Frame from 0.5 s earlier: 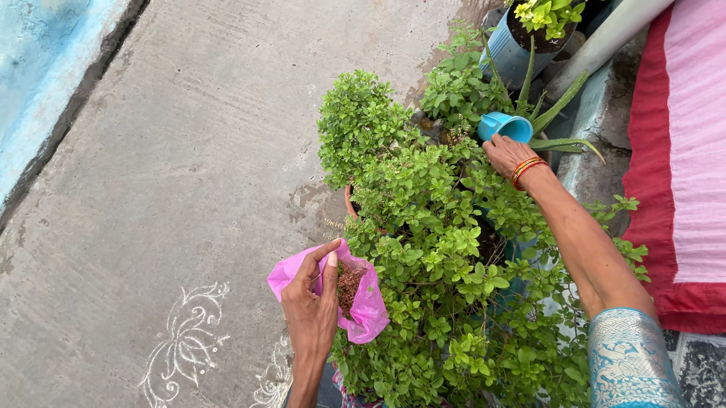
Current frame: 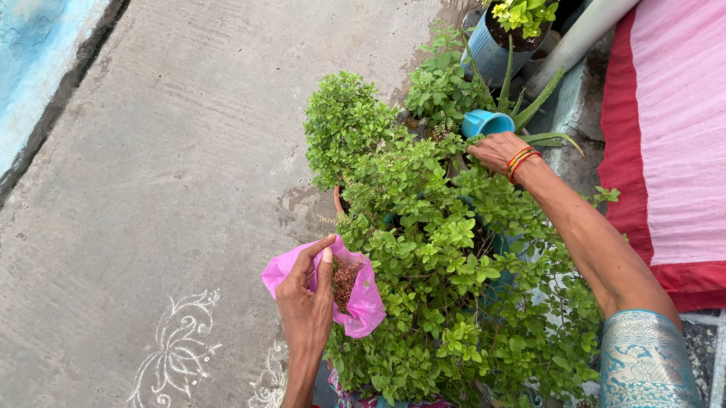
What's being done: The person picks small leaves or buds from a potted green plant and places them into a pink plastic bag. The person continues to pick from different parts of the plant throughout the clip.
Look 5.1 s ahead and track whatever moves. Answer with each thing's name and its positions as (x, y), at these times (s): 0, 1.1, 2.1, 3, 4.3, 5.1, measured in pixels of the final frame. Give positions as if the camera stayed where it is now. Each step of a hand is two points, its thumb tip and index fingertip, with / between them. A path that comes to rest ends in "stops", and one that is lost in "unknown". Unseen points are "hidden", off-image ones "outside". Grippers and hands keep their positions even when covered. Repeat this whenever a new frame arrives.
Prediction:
pink plastic bag: (334, 284) (331, 283) (324, 286) (321, 276) stops
left hand: (329, 256)/(329, 239) (306, 249)/(307, 232) (283, 265)/(283, 246) (285, 258)/(284, 244) (298, 249)/(297, 236) (298, 258)/(296, 243)
right hand: (486, 157)/(479, 151) (345, 259)/(322, 249) (420, 197)/(423, 193) (450, 140)/(451, 130) (475, 153)/(478, 155) (464, 115)/(458, 110)

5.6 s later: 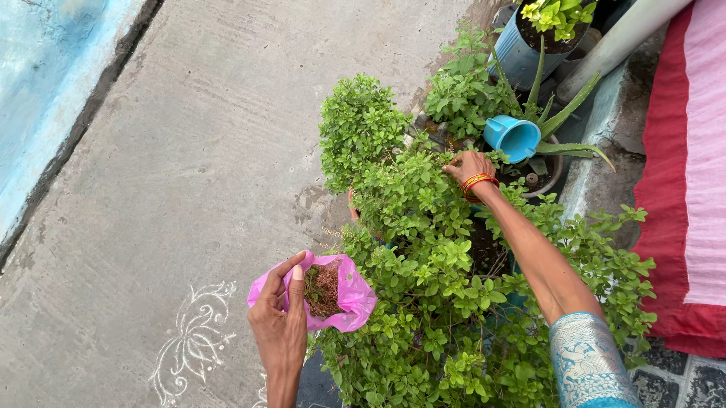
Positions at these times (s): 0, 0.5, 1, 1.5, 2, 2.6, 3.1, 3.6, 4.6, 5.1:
pink plastic bag: (321, 291) (321, 296) (318, 294) (321, 295) (322, 297) (320, 300) (321, 300) (321, 298) (307, 353) outside
left hand: (298, 277)/(297, 262) (299, 277)/(298, 261) (295, 279)/(296, 264) (298, 277)/(297, 262) (296, 279)/(298, 264) (295, 281)/(295, 265) (295, 284)/(295, 268) (290, 283)/(291, 267) (275, 328)/(282, 305) (193, 388)/(208, 362)
right hand: (445, 169)/(453, 166) (446, 181)/(448, 174) (455, 182)/(462, 171) (467, 188)/(447, 183) (455, 179)/(459, 188) (464, 188)/(470, 187) (472, 187)/(476, 183) (481, 130)/(469, 133) (306, 322)/(309, 319) outside/(218, 400)

